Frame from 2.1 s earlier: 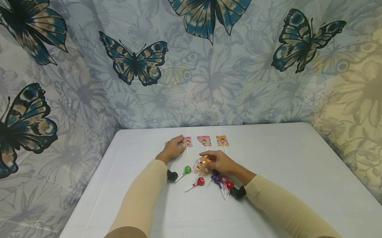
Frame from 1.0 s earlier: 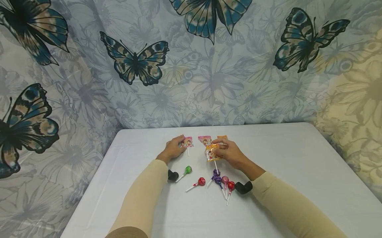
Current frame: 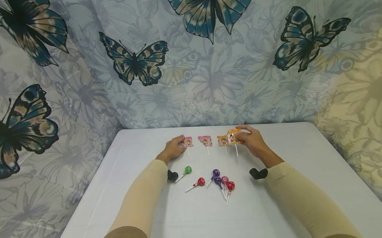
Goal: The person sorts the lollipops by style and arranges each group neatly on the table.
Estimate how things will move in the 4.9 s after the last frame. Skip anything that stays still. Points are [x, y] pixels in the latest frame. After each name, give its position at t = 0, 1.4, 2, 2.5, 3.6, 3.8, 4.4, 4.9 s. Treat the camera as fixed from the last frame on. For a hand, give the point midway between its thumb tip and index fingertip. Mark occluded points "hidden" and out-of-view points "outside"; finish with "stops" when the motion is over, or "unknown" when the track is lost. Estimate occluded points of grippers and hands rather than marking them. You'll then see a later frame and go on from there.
right hand: [241, 131] [246, 132] [247, 134] [248, 134] [250, 133] [252, 133] [253, 128] [250, 129]

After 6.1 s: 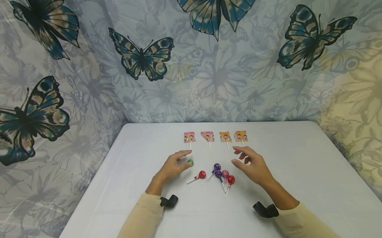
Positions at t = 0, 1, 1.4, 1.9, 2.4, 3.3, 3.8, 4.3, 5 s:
green round lollipop: [190, 163] [190, 163] [190, 163] [190, 163] [188, 162] [187, 151] stops
left hand: [196, 158] [196, 162] [196, 162] [195, 163] [194, 162] [192, 151] stops
right hand: [238, 154] [236, 175] [235, 178] [235, 179] [235, 179] [236, 179] [235, 178] [236, 178] [239, 174]

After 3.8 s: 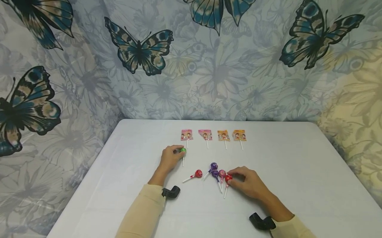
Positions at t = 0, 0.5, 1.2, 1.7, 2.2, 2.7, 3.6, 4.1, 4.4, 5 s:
red round lollipop: [229, 178] [229, 178] [232, 174] [233, 170] [226, 159] [215, 153] [200, 148] [196, 150] [195, 152] [194, 152]
right hand: [233, 179] [234, 178] [237, 175] [238, 171] [230, 160] [220, 153] [204, 148] [200, 150] stops

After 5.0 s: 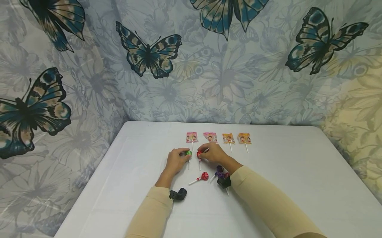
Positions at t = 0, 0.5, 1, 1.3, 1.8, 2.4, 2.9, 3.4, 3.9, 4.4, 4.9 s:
right hand: [203, 154] [203, 154] [203, 154] [205, 153] [209, 149] [215, 148] [224, 155] [233, 163] [236, 169] [235, 175] [234, 177]

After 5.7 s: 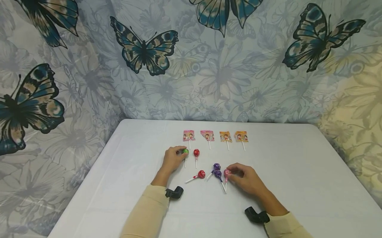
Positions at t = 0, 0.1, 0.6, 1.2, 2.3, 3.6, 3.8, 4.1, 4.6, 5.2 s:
pink round lollipop: [227, 173] [227, 173] [229, 168] [225, 160] [212, 149] [208, 153] stops
right hand: [232, 175] [232, 174] [234, 168] [231, 161] [217, 149] [212, 153] [212, 153] [212, 154] [212, 153] [219, 149]

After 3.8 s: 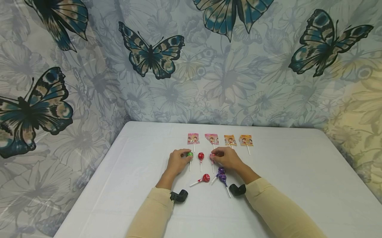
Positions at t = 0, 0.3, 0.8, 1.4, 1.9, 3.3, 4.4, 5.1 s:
right hand: [216, 157] [216, 157] [216, 156] [223, 152] [223, 158] [210, 180] [211, 179] [215, 172]

